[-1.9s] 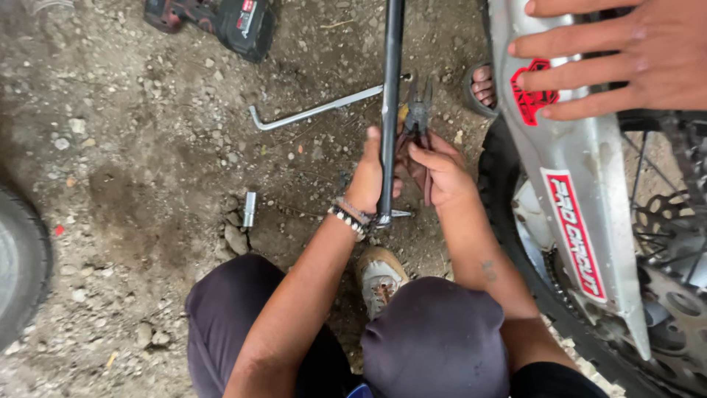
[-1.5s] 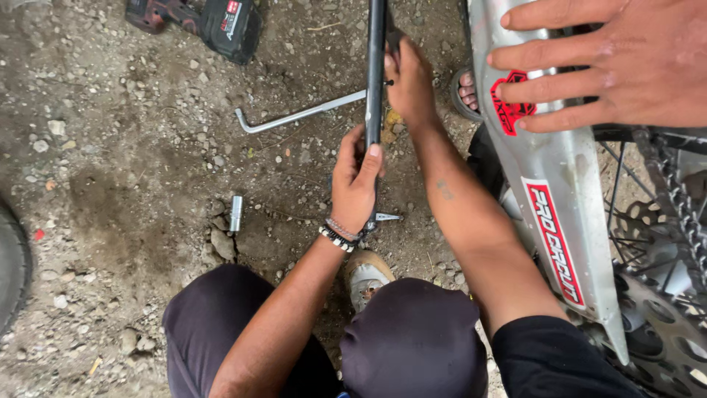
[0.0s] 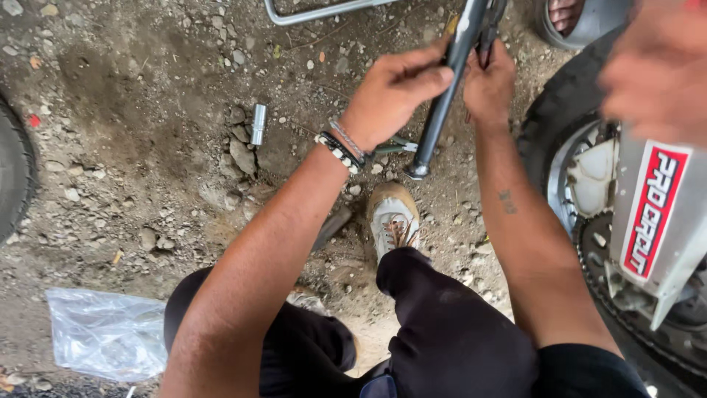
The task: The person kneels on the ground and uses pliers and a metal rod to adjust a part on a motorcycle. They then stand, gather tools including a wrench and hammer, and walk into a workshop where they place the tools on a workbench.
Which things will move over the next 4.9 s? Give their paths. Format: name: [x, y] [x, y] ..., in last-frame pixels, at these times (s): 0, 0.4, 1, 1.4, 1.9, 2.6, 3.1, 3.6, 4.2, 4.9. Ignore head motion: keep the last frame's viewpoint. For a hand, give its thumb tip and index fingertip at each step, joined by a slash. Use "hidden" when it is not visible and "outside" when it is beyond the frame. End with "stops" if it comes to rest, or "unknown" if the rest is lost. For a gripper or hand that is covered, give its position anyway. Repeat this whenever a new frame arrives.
black metal kickstand rod: [461, 44] [459, 69] [468, 22] [468, 28] [467, 29] [462, 39] [445, 33] [452, 28] [463, 35] [518, 30]
red-handled combination pliers: [489, 31] [477, 100] [483, 95] outside outside [439, 107] stops
green-handled needle-nose pliers: [395, 147] [395, 147] [395, 147] [395, 147] hidden hidden [451, 112] [457, 113] [491, 34] hidden
left hand: [449, 77]/[456, 54] [467, 66]/[470, 35] [457, 92]/[451, 28] [451, 114]/[445, 49] [447, 114]/[443, 47] [436, 93]/[446, 71] [440, 100]/[433, 35] [454, 101]/[438, 32] [458, 91]/[465, 55] [509, 101]/[502, 58]
right hand: [467, 38]/[467, 40] [453, 113]/[457, 112] [463, 108]/[464, 86] outside outside [369, 129]/[366, 101] [454, 112]/[467, 96] [455, 140]/[453, 139] [480, 44]/[467, 34] outside

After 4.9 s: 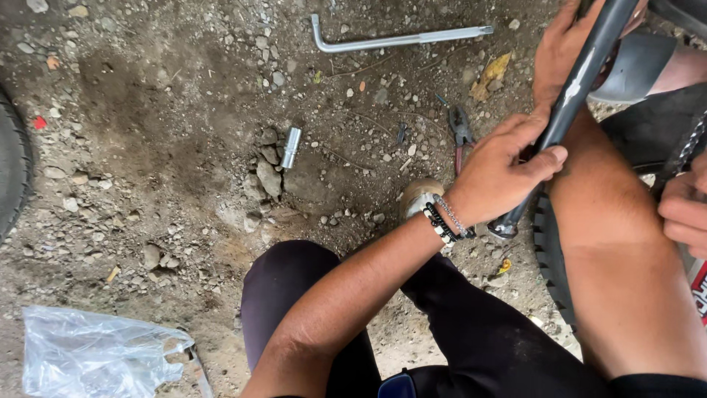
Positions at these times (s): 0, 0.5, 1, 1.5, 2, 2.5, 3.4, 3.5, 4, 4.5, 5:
black metal kickstand rod: [577, 91] [578, 91] [578, 91] [580, 85] [568, 88] [581, 87] [592, 69] [589, 74] [580, 69] [587, 75] [584, 78]
green-handled needle-nose pliers: hidden hidden hidden [586, 29] [589, 26] [590, 13] [542, 44] [547, 33] [549, 13] [541, 41] [557, 36]
left hand: [564, 156]/[555, 112] [557, 154]/[549, 105] [542, 142]/[541, 105] [507, 47]/[530, 44] outside outside [519, 22]/[537, 28] [521, 31]/[537, 23] [495, 9]/[518, 23] [498, 3]/[525, 17] [497, 6]/[523, 21]

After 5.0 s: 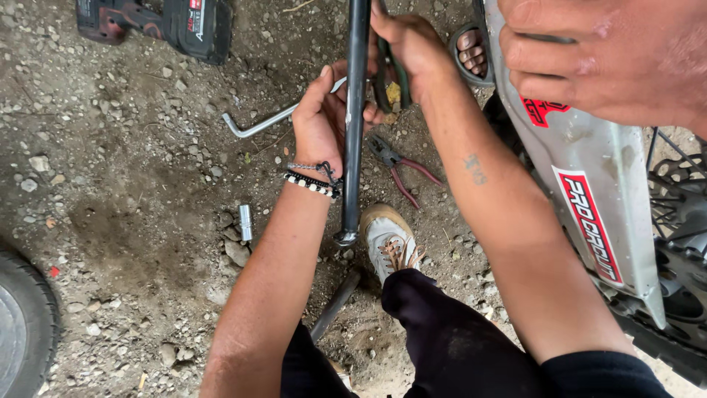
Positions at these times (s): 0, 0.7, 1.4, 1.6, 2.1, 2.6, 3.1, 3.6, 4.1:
black metal kickstand rod: [355, 117] [415, 117] [429, 104] stops
green-handled needle-nose pliers: [388, 66] [379, 66] [369, 65] [381, 16] outside outside outside [389, 7] [403, 30]
left hand: [325, 67]/[360, 65] [382, 55]/[412, 61] [418, 58]/[440, 80] [458, 71]/[467, 57] [378, 41]/[367, 20] outside outside [397, 15]/[396, 8] [393, 26]/[396, 3]
right hand: [371, 8]/[371, 42] [430, 45]/[435, 54] [488, 140]/[494, 123] [428, 58]/[439, 42] outside outside outside [398, 40]/[400, 24] [399, 39]/[396, 13]

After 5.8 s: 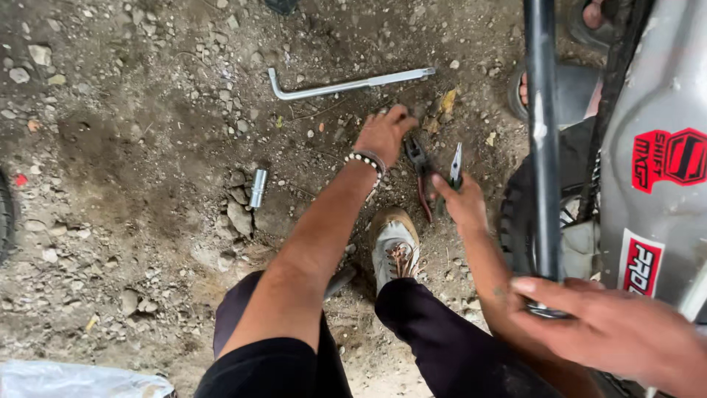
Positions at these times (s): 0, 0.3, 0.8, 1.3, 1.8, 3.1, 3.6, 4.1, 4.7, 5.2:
green-handled needle-nose pliers: [454, 179] [441, 183] [439, 189] [439, 189] [439, 189] [436, 184] [448, 179] [441, 150] [438, 178] [436, 179]
left hand: [391, 136]/[413, 117] [431, 117]/[442, 92] [464, 87]/[470, 69] [426, 72]/[431, 59] [406, 112]/[416, 107] [492, 16]/[501, 12] [484, 16]/[495, 13] [490, 7]/[499, 12] outside/[473, 7] [475, 4]/[478, 12]
right hand: [451, 174]/[446, 178] [431, 184]/[449, 175] [504, 317]/[485, 289] [491, 313]/[475, 293] [508, 294]/[499, 277] [503, 287]/[509, 269] [509, 297]/[506, 271] [504, 291]/[501, 269] [503, 296]/[509, 271] [498, 300]/[492, 265]

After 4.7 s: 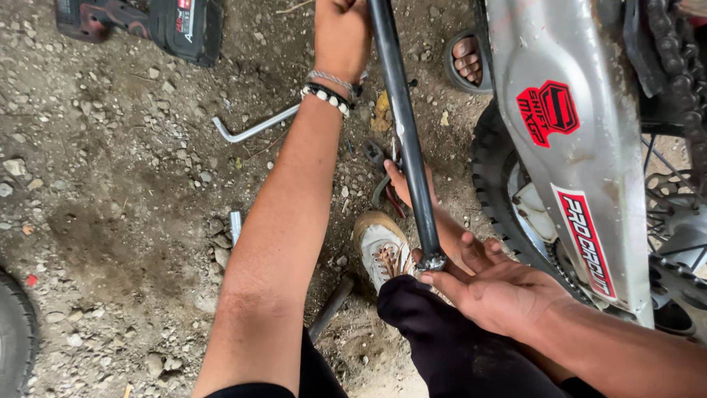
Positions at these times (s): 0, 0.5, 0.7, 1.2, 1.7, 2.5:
left hand: outside/[376, 1] outside/[384, 4] [385, 5]/[396, 8] outside/[389, 6] outside/[390, 2] outside/[373, 8]
right hand: [491, 269]/[487, 244] [489, 274]/[472, 241] [495, 275]/[477, 243] [471, 230]/[461, 215] outside/[382, 25] [401, 19]/[378, 34]

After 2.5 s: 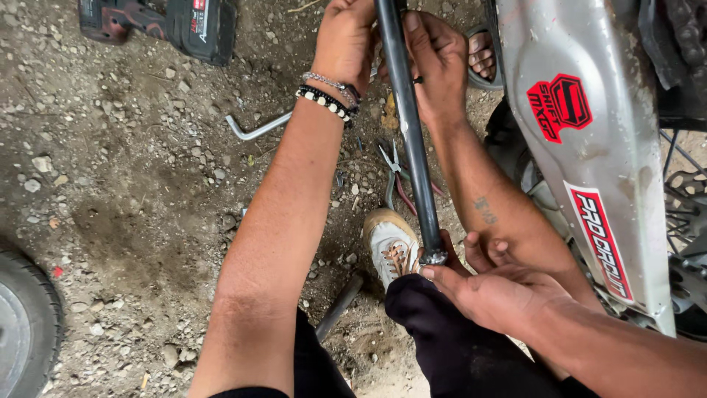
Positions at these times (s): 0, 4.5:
left hand: outside/[383, 3] outside
right hand: [411, 13]/[388, 30] [423, 22]/[407, 5]

